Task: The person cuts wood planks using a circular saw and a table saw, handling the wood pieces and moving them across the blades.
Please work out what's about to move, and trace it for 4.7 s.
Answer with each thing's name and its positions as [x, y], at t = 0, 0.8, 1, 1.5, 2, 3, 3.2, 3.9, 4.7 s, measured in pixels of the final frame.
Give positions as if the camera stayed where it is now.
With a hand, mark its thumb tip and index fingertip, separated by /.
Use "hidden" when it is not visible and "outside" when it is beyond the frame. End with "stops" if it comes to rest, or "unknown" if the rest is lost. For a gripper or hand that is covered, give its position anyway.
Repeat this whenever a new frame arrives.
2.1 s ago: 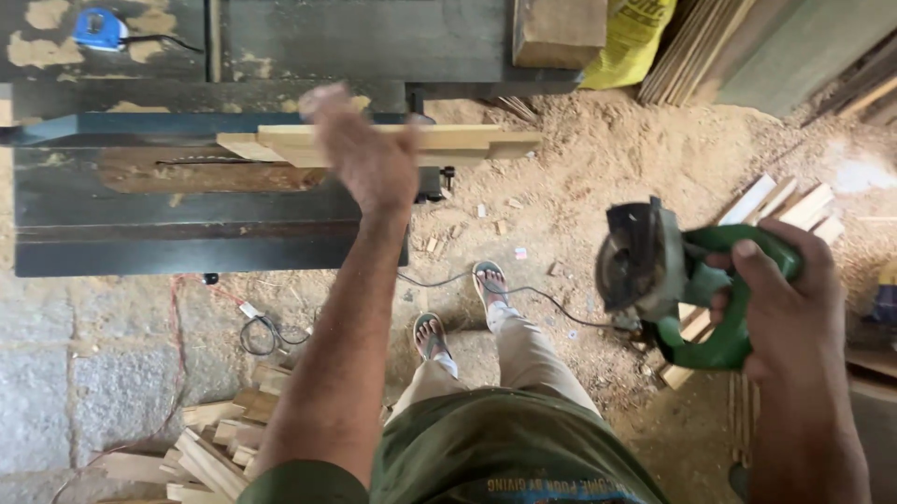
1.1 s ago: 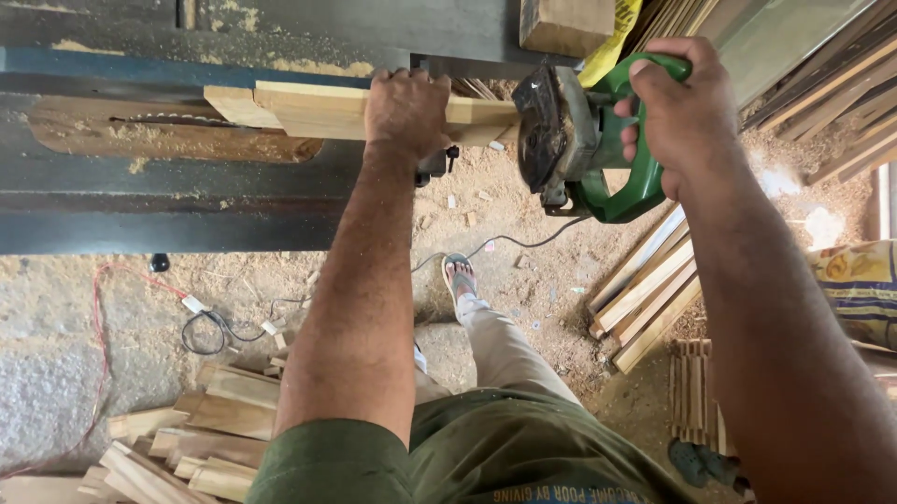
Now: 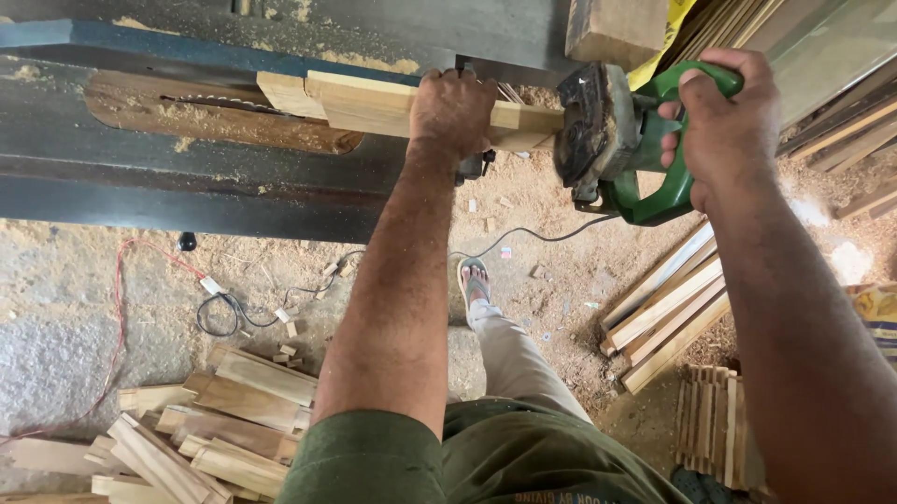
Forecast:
green handheld circular saw: [641, 143] [692, 124] [666, 73] outside outside stops
pale wooden plank with tenon ends: [413, 111] [421, 122] [410, 138] [413, 148] [384, 159] [537, 226] [547, 233] [611, 214] [550, 237]
left hand: [504, 144]/[477, 88] [485, 135]/[478, 93] [472, 150]/[467, 118] [485, 156]/[473, 111] [473, 172]/[465, 122] [470, 241]/[473, 252] [412, 262]/[440, 241] [577, 284]/[571, 277] [440, 283]/[420, 292]
right hand: [685, 79]/[705, 59] [756, 34]/[763, 17] outside outside [674, 42]/[737, 13] [580, 259]/[582, 221] [594, 253]/[585, 232] [670, 209]/[613, 205] [593, 269]/[590, 228]

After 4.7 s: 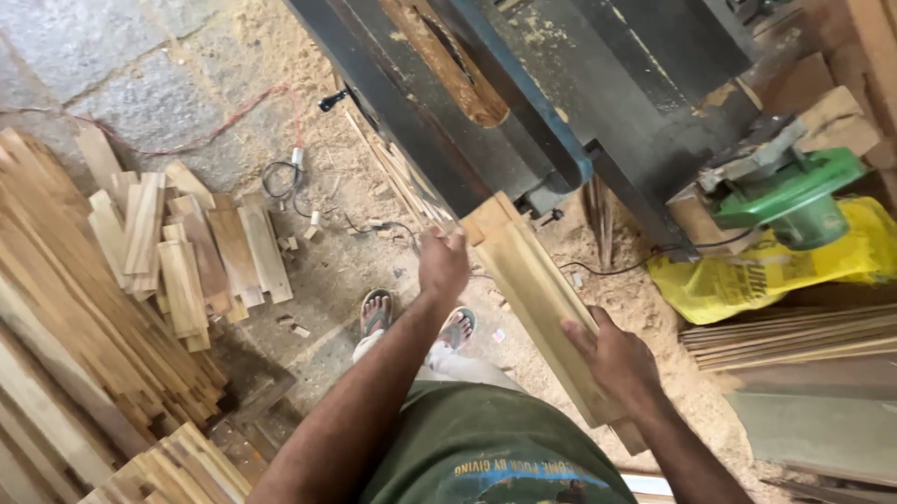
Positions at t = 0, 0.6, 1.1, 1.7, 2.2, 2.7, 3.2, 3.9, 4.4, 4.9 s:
green handheld circular saw: [782, 185] [782, 185] [782, 185] [782, 185] [782, 185] [782, 185] [782, 185] [782, 185] [782, 185] [807, 218]
pale wooden plank with tenon ends: [551, 319] [548, 321] [526, 311] [246, 250] [218, 82] stops
golden wooden plank with tenon ends: hidden hidden outside outside [127, 491] [172, 362] [375, 256] [579, 141] [558, 112] [573, 115]
left hand: [462, 233]/[440, 232] [456, 206]/[485, 223] [445, 271]/[478, 275] [232, 347]/[230, 356] [177, 435]/[88, 472] [199, 392]/[146, 357] [332, 234]/[356, 218] [591, 194]/[630, 165] [575, 183]/[602, 149] [582, 188]/[614, 159]
right hand: [569, 327]/[593, 312] [578, 331]/[564, 327] [536, 334]/[534, 317] [246, 283]/[264, 283] [266, 322]/[286, 301] [324, 298]/[337, 288] [418, 326]/[422, 294] [599, 210]/[628, 196] [813, 176]/[888, 202] outside

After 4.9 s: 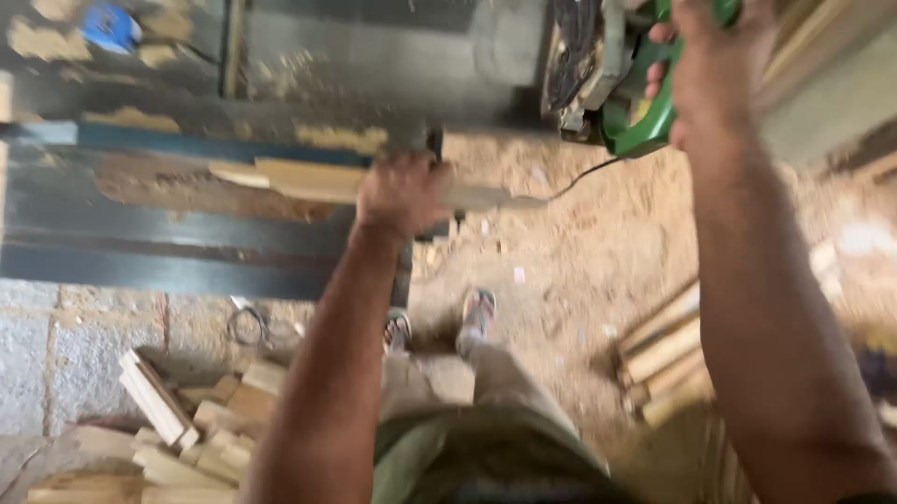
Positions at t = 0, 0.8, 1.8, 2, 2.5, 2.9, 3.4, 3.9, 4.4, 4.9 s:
green handheld circular saw: [631, 67] [576, 220] [580, 208] [578, 205] [578, 191] [575, 186] [589, 197] [678, 323] [716, 343] [704, 369]
golden wooden plank with tenon ends: [376, 185] [359, 177] [364, 174] [362, 175] [365, 176] [363, 178] [368, 178] [416, 165] [394, 236] [391, 185]
left hand: [448, 214]/[443, 170] [449, 206]/[444, 156] [454, 202]/[448, 154] [453, 202]/[448, 154] [448, 202]/[448, 151] [444, 202]/[445, 154] [446, 200]/[445, 151] [464, 167]/[444, 127] [357, 208]/[333, 222] [367, 146]/[319, 189]
right hand: outside [612, 160]/[621, 146] [610, 142]/[623, 132] [609, 138]/[620, 129] [604, 124]/[617, 113] [600, 116]/[610, 105] [616, 119]/[619, 110] [746, 276]/[759, 251] [797, 330]/[762, 334] [791, 349]/[800, 327]

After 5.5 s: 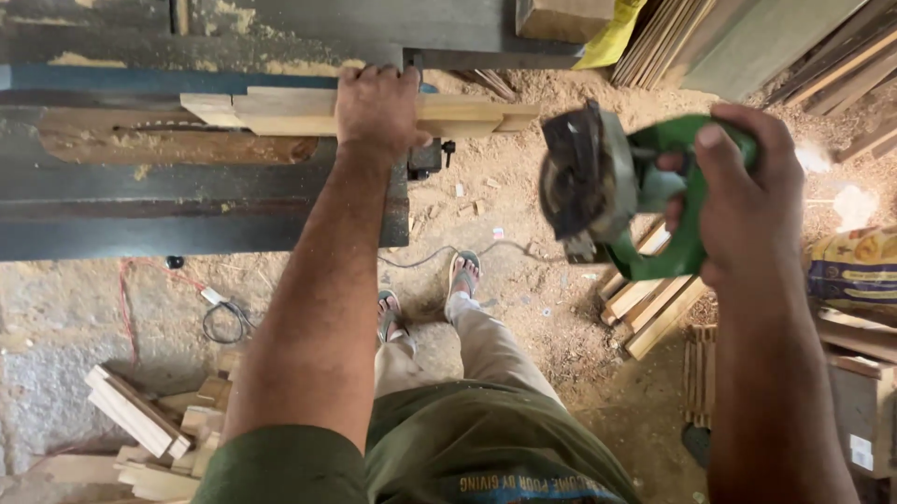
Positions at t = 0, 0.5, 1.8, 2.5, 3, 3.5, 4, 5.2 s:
green handheld circular saw: [638, 189] [588, 153] [586, 132] [574, 110] [594, 105] [595, 73] [615, 61] outside
golden wooden plank with tenon ends: [362, 113] [349, 115] [347, 115] [348, 116] [334, 124] [349, 125] [364, 131] [359, 135]
left hand: [431, 147]/[404, 79] [436, 147]/[409, 78] [441, 145]/[409, 79] [439, 140]/[406, 81] [416, 146]/[385, 92] [419, 149]/[391, 95] [427, 150]/[398, 108] [438, 154]/[422, 114]
right hand: [705, 135]/[715, 115] [625, 85]/[637, 66] [619, 55]/[630, 40] [600, 11]/[610, 28] [621, 3]/[612, 16] outside/[650, 15] outside [554, 167]/[580, 148]

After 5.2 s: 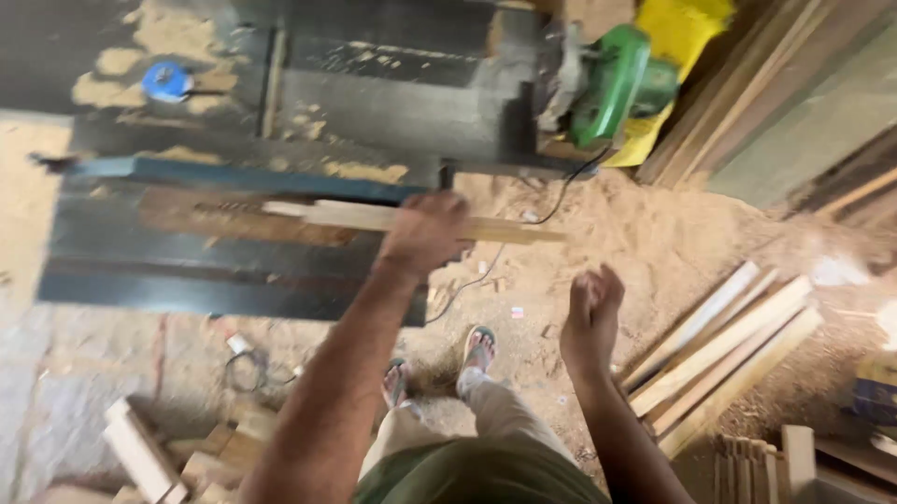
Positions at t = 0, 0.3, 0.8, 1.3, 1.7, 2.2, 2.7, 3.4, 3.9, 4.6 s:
golden wooden plank with tenon ends: [413, 221] [604, 186] [452, 359] [468, 372] [448, 374] [408, 374] [454, 370] [541, 322] [599, 324] [560, 376]
small wood offcut: hidden hidden hidden hidden [364, 291] [302, 315] [326, 367] hidden hidden hidden
left hand: [479, 246]/[470, 211] [567, 251]/[528, 229] [443, 321]/[458, 334] [407, 302]/[432, 314] [354, 293]/[380, 285] [312, 309]/[332, 299] [343, 366]/[354, 358] outside [517, 384]/[481, 349] [441, 408]/[421, 379]
right hand: [582, 275]/[607, 259] [556, 288]/[564, 267] [492, 344]/[520, 341] [502, 354]/[529, 341] [508, 348]/[523, 339] [496, 331]/[500, 321] [515, 336]/[512, 350] [575, 283]/[555, 284] [604, 271]/[530, 250] [565, 347]/[555, 308]

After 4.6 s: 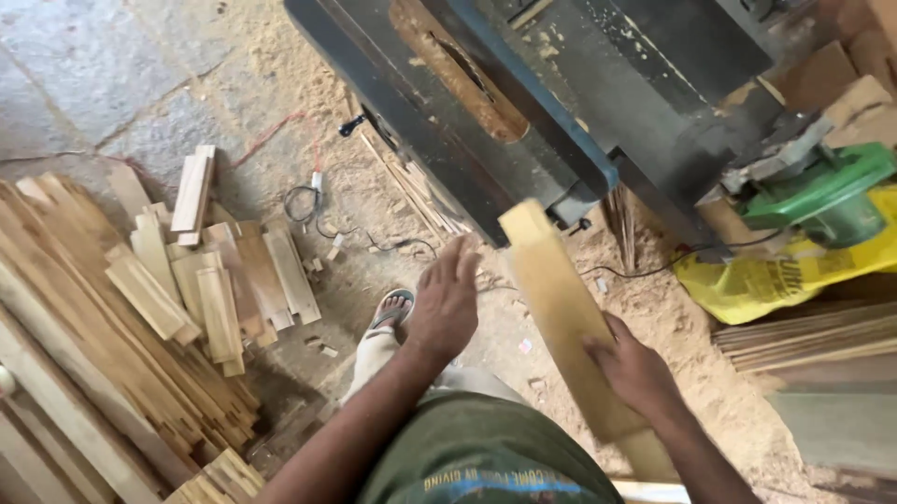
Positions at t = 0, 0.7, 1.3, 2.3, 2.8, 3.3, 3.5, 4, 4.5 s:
golden wooden plank with tenon ends: [582, 336] [458, 360] [226, 275] [148, 293] [148, 293] [148, 293] [148, 293] hidden hidden
grey wooden plank with tenon ends: hidden outside outside outside outside [423, 403] [614, 383] [722, 221] [658, 78]
left hand: [464, 286]/[474, 250] [470, 349]/[476, 343] [244, 303]/[228, 311] [246, 503]/outside [288, 477]/[219, 479] [410, 391]/[408, 359] [544, 374]/[551, 318] [666, 259]/[699, 243] [611, 149]/[641, 128]
right hand: [586, 340]/[600, 312] [482, 348]/[477, 334] [448, 322]/[461, 327] [475, 351]/[485, 351] [464, 345]/[470, 340] [529, 340]/[521, 344] [676, 376]/[661, 371] [778, 419]/[830, 420] [738, 373]/[768, 371]

